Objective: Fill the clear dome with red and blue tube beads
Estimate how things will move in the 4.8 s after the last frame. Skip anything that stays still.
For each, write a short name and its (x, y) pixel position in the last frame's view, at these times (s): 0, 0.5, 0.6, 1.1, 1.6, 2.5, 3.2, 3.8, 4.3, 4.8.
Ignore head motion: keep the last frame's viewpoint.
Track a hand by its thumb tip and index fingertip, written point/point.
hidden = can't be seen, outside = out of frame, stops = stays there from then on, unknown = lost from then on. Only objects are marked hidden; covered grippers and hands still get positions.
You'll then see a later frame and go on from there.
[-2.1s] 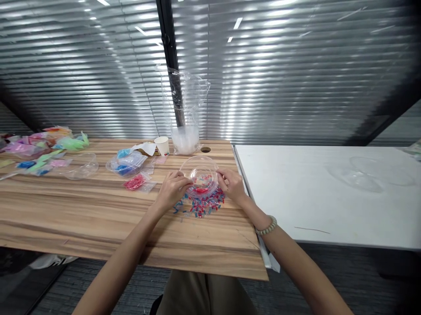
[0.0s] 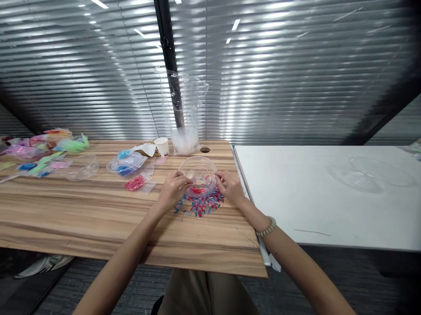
clear plastic dome: (198, 177) (198, 176) (199, 176) (200, 175) (204, 169) (201, 171) (203, 171) (200, 172) (202, 169) (204, 170)
left hand: (191, 183)/(192, 184) (188, 181)/(192, 182) (188, 182)/(192, 182) (190, 182)/(193, 181) (192, 201)/(192, 202) (190, 209)/(191, 210) (189, 211)/(190, 212) (186, 181)/(188, 183) (196, 194)/(198, 193) (201, 214)/(201, 213)
right hand: (217, 178)/(213, 176) (218, 178)/(214, 175) (218, 177)/(214, 175) (220, 177)/(215, 175) (225, 173)/(221, 171) (222, 175)/(218, 172) (222, 175)/(218, 172) (221, 177)/(216, 173) (223, 174)/(219, 171) (223, 173)/(220, 171)

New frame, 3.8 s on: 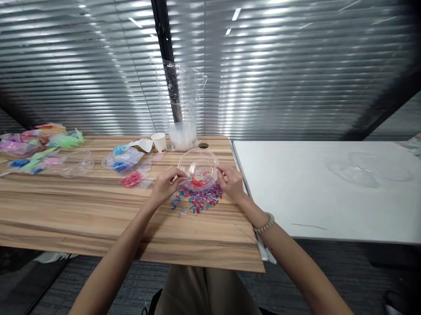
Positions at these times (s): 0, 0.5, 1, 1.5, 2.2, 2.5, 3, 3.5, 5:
left hand: (185, 178)/(186, 180) (195, 192)/(197, 191) (200, 212)/(200, 210) (194, 211)/(195, 211) (193, 210)/(193, 211) (193, 210)/(194, 210) (198, 209)/(196, 211) (196, 213)/(198, 213) (187, 177)/(189, 178)

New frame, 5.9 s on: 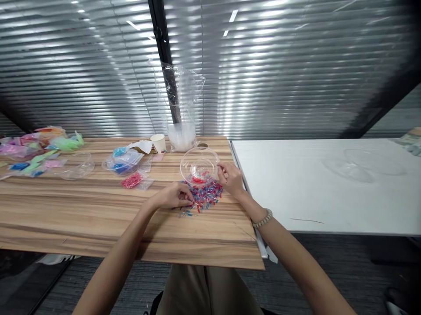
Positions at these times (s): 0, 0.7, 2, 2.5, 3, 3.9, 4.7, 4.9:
left hand: (191, 203)/(192, 203) (193, 205)/(193, 205) (186, 177)/(188, 179) (186, 177)/(189, 175) (193, 207)/(194, 207) (191, 210)/(193, 209) (190, 204)/(190, 205) (192, 200)/(192, 201)

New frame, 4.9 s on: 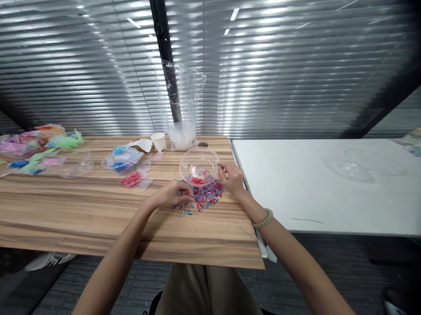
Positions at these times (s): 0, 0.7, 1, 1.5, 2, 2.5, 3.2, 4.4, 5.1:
left hand: (192, 199)/(191, 200) (188, 180)/(191, 180) (187, 179)/(189, 179) (189, 180)/(189, 181) (198, 193)/(200, 194) (198, 197)/(200, 198) (198, 204)/(202, 207) (200, 205)/(201, 210) (200, 204)/(199, 209)

